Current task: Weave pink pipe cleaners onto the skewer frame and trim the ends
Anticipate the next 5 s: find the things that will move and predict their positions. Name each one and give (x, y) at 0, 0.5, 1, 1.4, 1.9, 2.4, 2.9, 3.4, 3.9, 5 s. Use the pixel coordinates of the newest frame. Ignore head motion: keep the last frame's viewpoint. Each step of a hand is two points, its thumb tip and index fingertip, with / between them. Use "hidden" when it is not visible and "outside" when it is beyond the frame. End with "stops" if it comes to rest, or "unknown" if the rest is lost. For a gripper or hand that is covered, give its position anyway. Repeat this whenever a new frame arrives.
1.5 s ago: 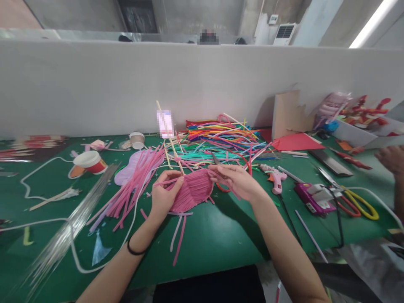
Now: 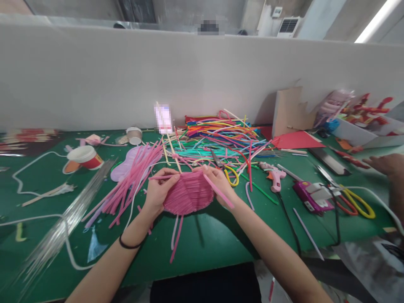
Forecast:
pink woven pipe-cleaner fan on a skewer: (187, 191) (188, 191) (188, 192) (190, 189) (190, 194) (192, 195) (193, 192) (195, 204) (190, 221) (181, 175)
left hand: (180, 176)/(178, 175) (181, 178)/(179, 176) (181, 178)/(179, 176) (182, 178)/(181, 172) (184, 178)/(184, 174) (186, 180)/(182, 183) (181, 178)/(176, 181) (185, 181)/(184, 184) (186, 187)/(184, 189) unknown
right hand: (202, 166)/(193, 173) (208, 167)/(199, 171) (203, 172)/(203, 175) (207, 167)/(206, 171) (198, 174)/(197, 176) (196, 176)/(198, 180) (201, 173)/(201, 175) (199, 175)/(193, 184) (194, 197)/(197, 199) (196, 180)/(196, 177)

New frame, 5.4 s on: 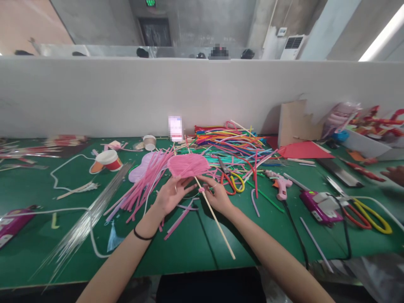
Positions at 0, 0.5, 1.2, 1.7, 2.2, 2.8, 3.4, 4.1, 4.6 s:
pink woven pipe-cleaner fan on a skewer: (189, 167) (190, 175) (190, 175) (190, 175) (190, 173) (190, 174) (190, 174) (190, 176) (190, 169)
left hand: (179, 176)/(182, 173) (190, 182)/(189, 176) (202, 200)/(200, 179) (204, 205)/(200, 179) (204, 202)/(199, 176) (205, 205)/(200, 178) (205, 204)/(200, 178) (183, 178)/(180, 173) (183, 177)/(184, 173)
right hand: (204, 190)/(197, 178) (212, 177)/(209, 177) (211, 187)/(209, 181) (209, 179)/(212, 177) (209, 177)/(211, 177) (208, 175)/(206, 177) (201, 177)/(205, 178) (206, 183)/(208, 181) (210, 175)/(208, 178)

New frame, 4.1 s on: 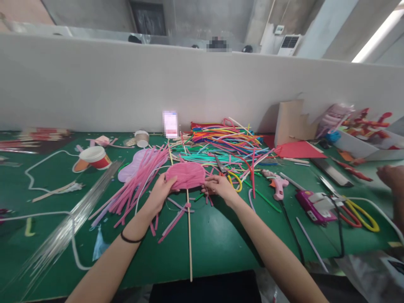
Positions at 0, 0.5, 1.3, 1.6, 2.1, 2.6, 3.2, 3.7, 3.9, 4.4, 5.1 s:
pink woven pipe-cleaner fan on a skewer: (186, 176) (186, 169) (186, 171) (185, 173) (187, 174) (190, 174) (193, 172) (200, 165) (199, 167) (196, 168) (190, 175)
left hand: (178, 178)/(175, 173) (178, 177)/(179, 173) (183, 181)/(184, 172) (182, 178)/(183, 171) (186, 181)/(187, 178) (186, 181)/(188, 184) (183, 177)/(183, 193) (184, 178)/(184, 190) (185, 179)/(183, 188) (180, 175)/(184, 187) (182, 176)/(187, 178)
right hand: (202, 183)/(204, 182) (207, 175)/(205, 178) (206, 175)/(204, 181) (206, 176)/(204, 183) (207, 176)/(206, 184) (206, 176)/(206, 182) (209, 174)/(209, 179) (214, 169)/(214, 175) (214, 170)/(213, 176) (210, 172)/(209, 178) (206, 177)/(203, 181)

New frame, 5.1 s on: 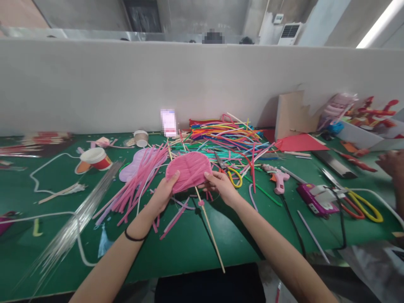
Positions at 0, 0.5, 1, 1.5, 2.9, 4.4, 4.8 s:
pink woven pipe-cleaner fan on a skewer: (189, 173) (190, 175) (188, 173) (195, 186) (192, 191) (193, 196) (192, 195)
left hand: (181, 173)/(187, 176) (183, 175)/(185, 171) (176, 170)/(182, 170) (192, 185)/(193, 183) (189, 183)/(190, 181) (193, 179)/(194, 181) (192, 179)/(191, 180)
right hand: (204, 174)/(202, 178) (213, 165)/(204, 177) (207, 173)/(207, 180) (205, 177)/(203, 178) (200, 180)/(199, 183) (194, 178)/(196, 181) (195, 177)/(197, 181)

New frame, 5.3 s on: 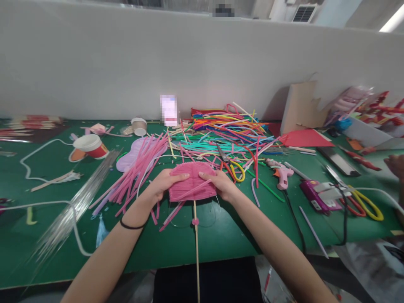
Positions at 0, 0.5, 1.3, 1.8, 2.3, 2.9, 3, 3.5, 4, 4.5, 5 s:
pink woven pipe-cleaner fan on a skewer: (193, 183) (194, 180) (193, 166) (192, 166) (194, 168) (194, 168) (194, 168) (196, 167) (195, 168) (194, 166) (177, 158)
left hand: (191, 177)/(191, 176) (190, 175)/(190, 174) (191, 170)/(190, 167) (190, 169)/(189, 168) (190, 168)/(190, 166) (191, 173)/(191, 170) (191, 175)/(191, 172) (192, 177)/(193, 179) (192, 175)/(193, 171) (190, 170)/(193, 171) (172, 164)/(175, 162)
right hand: (199, 173)/(199, 175) (201, 170)/(201, 172) (202, 168)/(200, 167) (203, 166)/(200, 169) (201, 168)/(199, 167) (203, 166)/(200, 168) (203, 166)/(201, 169) (206, 165)/(203, 167) (205, 166)/(202, 169) (212, 159)/(202, 165) (228, 163)/(231, 161)

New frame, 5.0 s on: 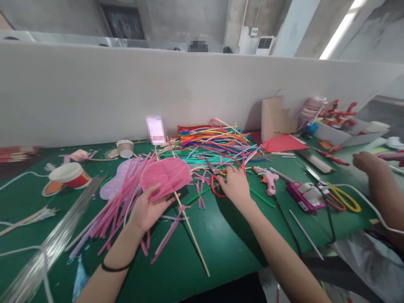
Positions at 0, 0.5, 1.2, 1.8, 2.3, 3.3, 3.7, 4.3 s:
pink woven pipe-cleaner fan on a skewer: (166, 178) (154, 179) (153, 182) (150, 181) (148, 188) (150, 191) (149, 190) (153, 190)
scissors with red and yellow handles: (217, 175) (218, 174) (210, 178) (203, 182) (203, 184) stops
left hand: (162, 185)/(164, 183) (138, 179)/(154, 166) (143, 182)/(158, 169) (137, 182)/(156, 169) (134, 185)/(152, 171) (140, 184)/(156, 171) (139, 185)/(156, 171) (142, 188)/(160, 178)

